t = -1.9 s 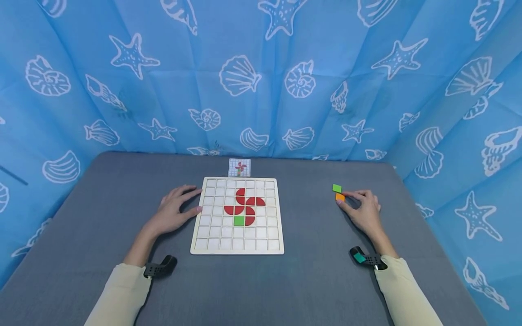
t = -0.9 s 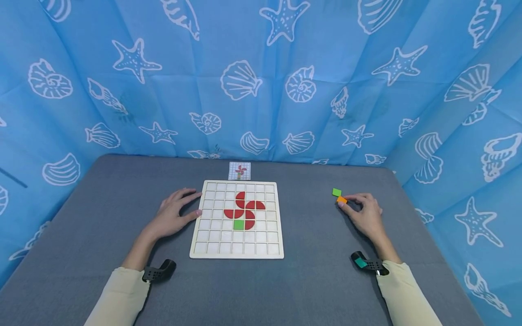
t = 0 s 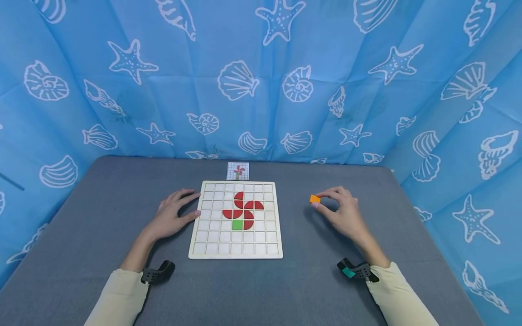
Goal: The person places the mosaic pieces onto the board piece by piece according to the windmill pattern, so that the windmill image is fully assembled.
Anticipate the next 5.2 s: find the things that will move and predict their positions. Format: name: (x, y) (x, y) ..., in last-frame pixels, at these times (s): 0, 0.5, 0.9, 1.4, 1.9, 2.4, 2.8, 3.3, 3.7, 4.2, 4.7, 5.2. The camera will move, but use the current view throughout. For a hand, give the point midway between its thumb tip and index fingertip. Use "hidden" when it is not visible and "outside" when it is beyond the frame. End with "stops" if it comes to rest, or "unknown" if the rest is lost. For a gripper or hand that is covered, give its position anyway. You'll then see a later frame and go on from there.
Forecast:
orange square tile: (315, 199) (294, 205) (278, 209) (264, 212) (252, 222) (241, 229) (237, 234) stops
right hand: (320, 202) (298, 208) (282, 211) (267, 215) (256, 225) (245, 232) (241, 237) (241, 238) (240, 238) (242, 236) (253, 227) (267, 222)

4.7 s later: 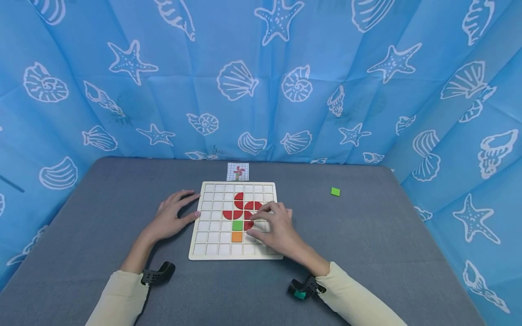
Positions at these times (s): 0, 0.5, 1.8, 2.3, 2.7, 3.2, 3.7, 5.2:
green square tile: (335, 191) (335, 191) (335, 191) (335, 191) (335, 191) (335, 191) (334, 192) (322, 186)
right hand: (253, 228) (266, 222) (300, 199) (322, 191) (336, 189) (340, 190) (340, 192) (326, 188)

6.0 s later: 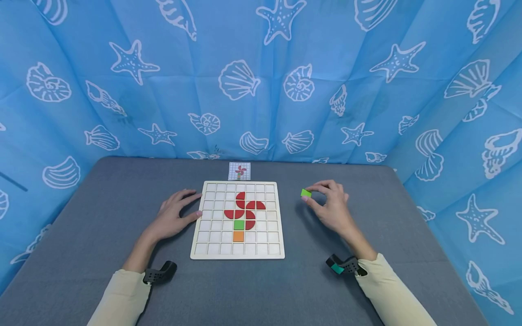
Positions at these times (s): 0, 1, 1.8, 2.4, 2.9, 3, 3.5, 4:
green square tile: (306, 194) (282, 209) (267, 219) (253, 232) (240, 244) (240, 245) (238, 248) hidden
right hand: (310, 195) (285, 212) (270, 222) (254, 235) (243, 247) (241, 248) (240, 251) unknown

